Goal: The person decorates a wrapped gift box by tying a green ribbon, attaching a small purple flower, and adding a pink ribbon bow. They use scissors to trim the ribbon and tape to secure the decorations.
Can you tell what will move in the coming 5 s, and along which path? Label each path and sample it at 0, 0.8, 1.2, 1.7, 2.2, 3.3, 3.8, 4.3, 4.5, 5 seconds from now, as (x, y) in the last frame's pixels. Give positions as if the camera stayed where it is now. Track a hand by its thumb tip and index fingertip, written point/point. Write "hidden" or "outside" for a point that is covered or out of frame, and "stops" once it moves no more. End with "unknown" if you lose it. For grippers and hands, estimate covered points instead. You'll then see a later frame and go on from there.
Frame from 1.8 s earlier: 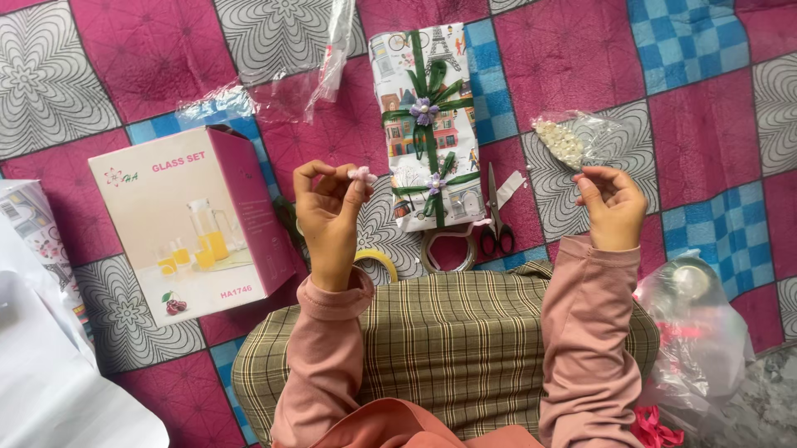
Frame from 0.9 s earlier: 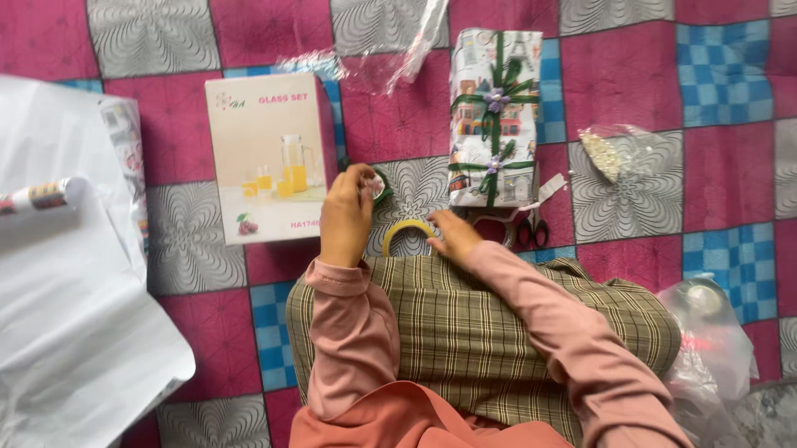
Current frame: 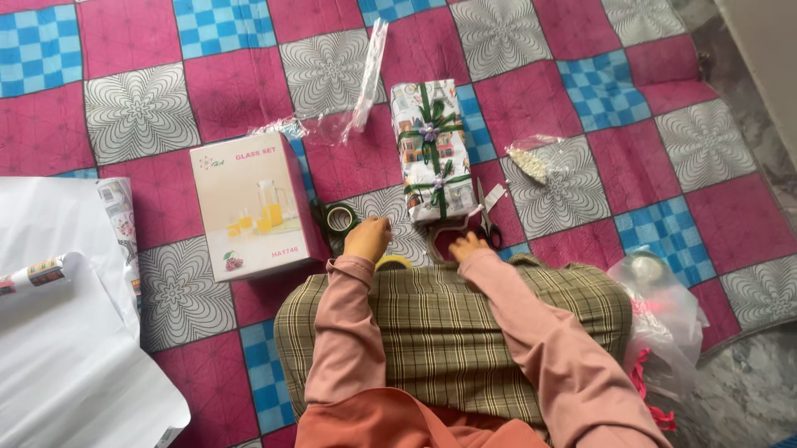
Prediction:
clear tape roll: (448, 244) (466, 242) (471, 230) (491, 222) (487, 224) (477, 212) (484, 212) (481, 207) (479, 204) (473, 204)
thin pink ribbon strip: (467, 220) (463, 235) (461, 244) (467, 214) (460, 214) hidden hidden hidden hidden (524, 188)
left hand: (393, 230)/(388, 227) (454, 240)/(459, 202) (456, 224)/(458, 174) (462, 211)/(453, 165) (465, 218)/(461, 168) (462, 197)/(476, 172) (470, 187)/(465, 158) (463, 183)/(463, 171) (462, 186)/(458, 170) (455, 181)/(460, 169)
right hand: (465, 265)/(453, 245) (479, 217)/(465, 226) (484, 226)/(475, 223) (510, 208)/(501, 209) (499, 212)/(494, 211) (513, 215)/(492, 210) (511, 206)/(496, 206) (513, 204)/(492, 196) (504, 211)/(487, 205) (493, 217)/(476, 211)

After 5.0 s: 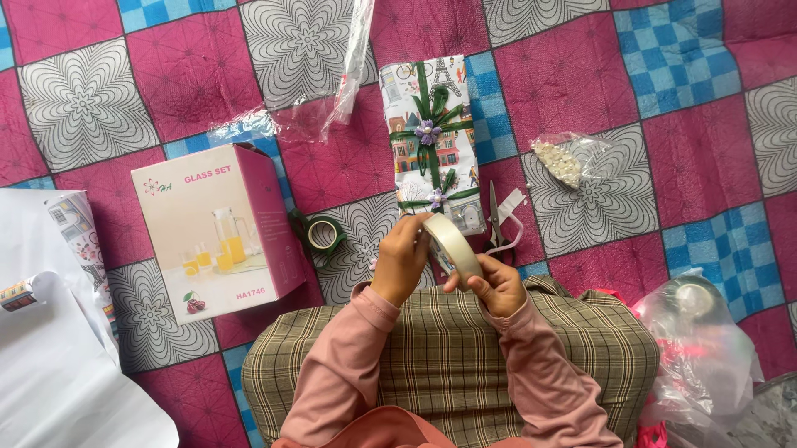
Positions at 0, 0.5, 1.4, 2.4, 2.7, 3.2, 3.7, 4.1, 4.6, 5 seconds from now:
clear tape roll: (452, 250) (452, 261) (463, 268) (470, 283) (473, 293) (474, 292) (480, 292) (467, 281) (488, 295) (479, 285)
left hand: (426, 231)/(430, 217) (441, 250)/(448, 217) (448, 257)/(464, 227) (455, 292)/(459, 278) (454, 297)/(457, 295) (460, 302)/(462, 294) (465, 312)/(461, 299) (467, 299)/(465, 290) (466, 312)/(480, 299) (474, 301)/(477, 286)
right hand: (472, 279)/(454, 262) (470, 275)/(459, 270) (471, 273)/(458, 276) (484, 285)/(478, 278) (484, 288)/(479, 288) (491, 273)/(488, 250) (504, 280)/(512, 243) (473, 286)/(482, 247) (502, 274)/(497, 279) (483, 268)/(484, 269)

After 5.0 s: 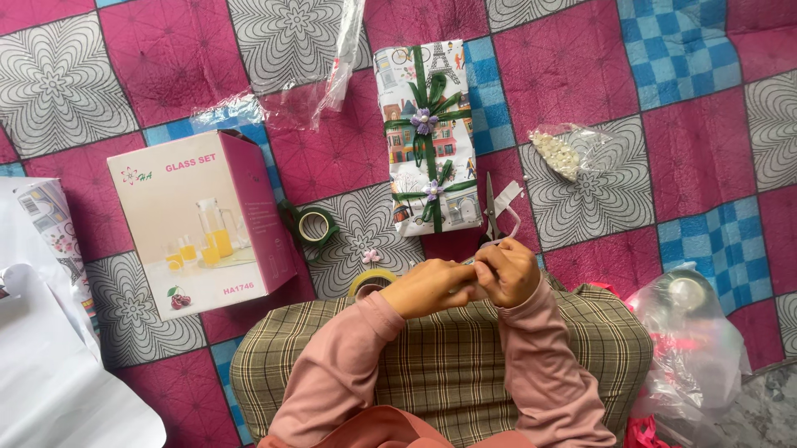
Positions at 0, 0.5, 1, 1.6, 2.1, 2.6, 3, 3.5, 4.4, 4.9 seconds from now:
clear tape roll: (476, 276) (473, 278) (480, 287) (487, 290) (491, 278) (484, 275) stops
left hand: (469, 293)/(473, 277) (468, 298)/(475, 296) (468, 300)/(489, 296) (470, 301)/(486, 299) (480, 285)/(487, 274) (457, 281)/(458, 277) (462, 278)/(460, 274) (464, 265)/(462, 252) (462, 277)/(464, 264) (454, 278)/(463, 263)
right hand: (481, 260)/(482, 261) (482, 267)/(480, 266) (488, 270)/(484, 268) (493, 271)/(491, 271) (508, 249)/(495, 253) (499, 244)/(490, 244) (508, 248)/(500, 246) (514, 247)/(508, 242) (518, 251)/(509, 250) (508, 258)/(502, 253)

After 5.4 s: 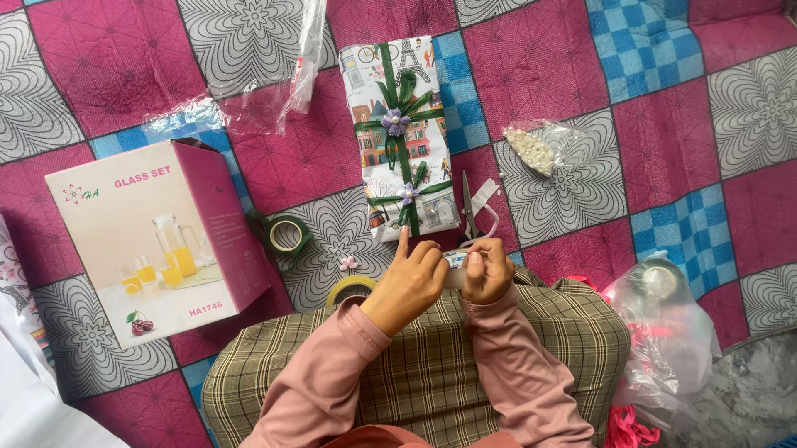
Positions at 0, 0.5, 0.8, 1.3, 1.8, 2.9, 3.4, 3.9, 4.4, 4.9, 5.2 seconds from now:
left hand: (435, 274)/(437, 264) (439, 280)/(440, 259) (436, 265)/(438, 255) (438, 268)/(441, 256) (438, 265)/(438, 253) (441, 267)/(439, 252) (441, 266)/(439, 256) (442, 258)/(439, 249) (432, 265)/(437, 249) (433, 255)/(431, 239) (433, 256)/(429, 240)
right hand: (475, 251)/(474, 250) (479, 250)/(477, 244) (485, 248)/(481, 242) (491, 248)/(486, 244) (485, 250)/(481, 249) (487, 248)/(481, 247) (488, 253)/(485, 251) (493, 250)/(489, 246) (483, 250)/(478, 250) stops

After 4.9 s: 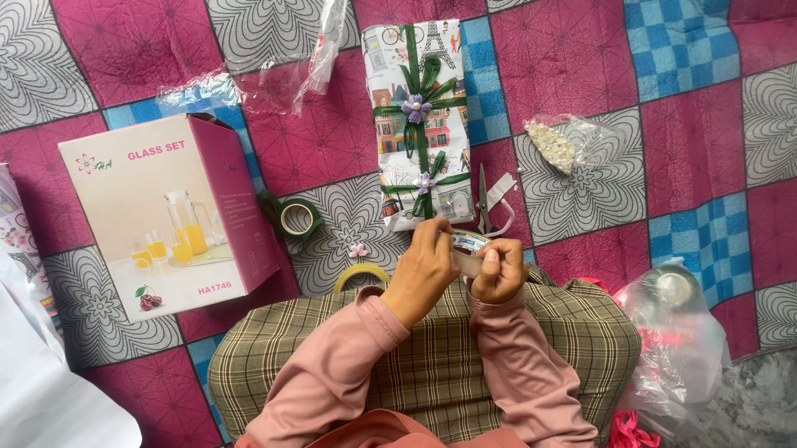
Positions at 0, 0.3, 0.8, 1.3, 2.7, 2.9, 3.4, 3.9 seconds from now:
clear tape roll: (467, 253) (467, 253) (472, 252) (471, 251) (486, 251) (488, 251) (509, 252) (526, 248)
left hand: (446, 252)/(445, 234) (447, 252)/(444, 236) (456, 254)/(456, 246) (446, 239)/(444, 232) (412, 212)/(415, 215) (408, 211)/(412, 213) (395, 198)/(400, 197) (388, 199)/(393, 193)
right hand: (496, 249)/(489, 250) (500, 250)/(494, 248) (502, 248)/(495, 247) (509, 246)/(501, 246) (543, 239)/(535, 240) (546, 240)/(537, 245) (573, 235)/(562, 239) (582, 227)/(569, 233)

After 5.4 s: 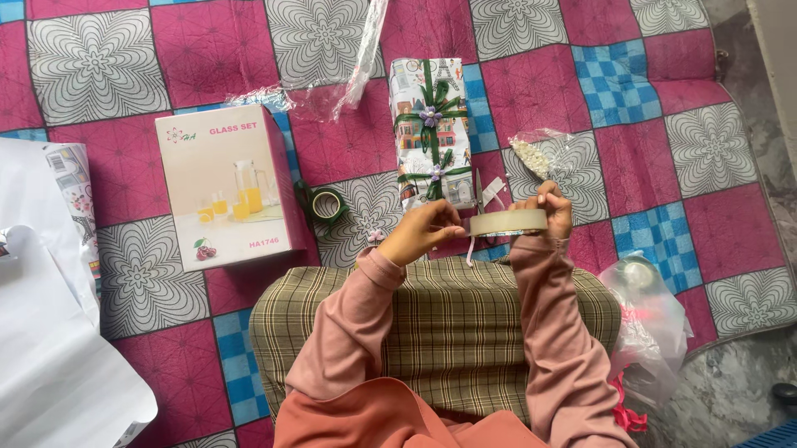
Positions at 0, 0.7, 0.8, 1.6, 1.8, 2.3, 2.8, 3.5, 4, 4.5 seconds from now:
clear tape roll: (508, 223) (512, 228) (511, 231) (477, 214) (454, 219) (446, 238) (450, 225) (449, 218) (449, 218) (461, 237)
black-handled scissors: (479, 202) (479, 202) (479, 202) (479, 202) (479, 202) (482, 201) (515, 201) (477, 264) (465, 256) (522, 232)
left hand: (463, 232)/(457, 224) (467, 246)/(470, 243) (471, 246)/(468, 244) (447, 227)/(444, 231) (435, 220)/(434, 225) (436, 224)/(428, 228) (435, 219)/(427, 223) (432, 215)/(427, 222) (433, 217)/(428, 222) (437, 211)/(441, 217)
right hand: (548, 191)/(543, 199) (549, 193)/(542, 200) (548, 194)/(540, 201) (493, 188)/(489, 189) (484, 184)/(482, 188) (488, 209)/(496, 192) (501, 212)/(505, 199) (485, 261)/(464, 284) (469, 255)/(463, 269) (501, 233)/(503, 234)

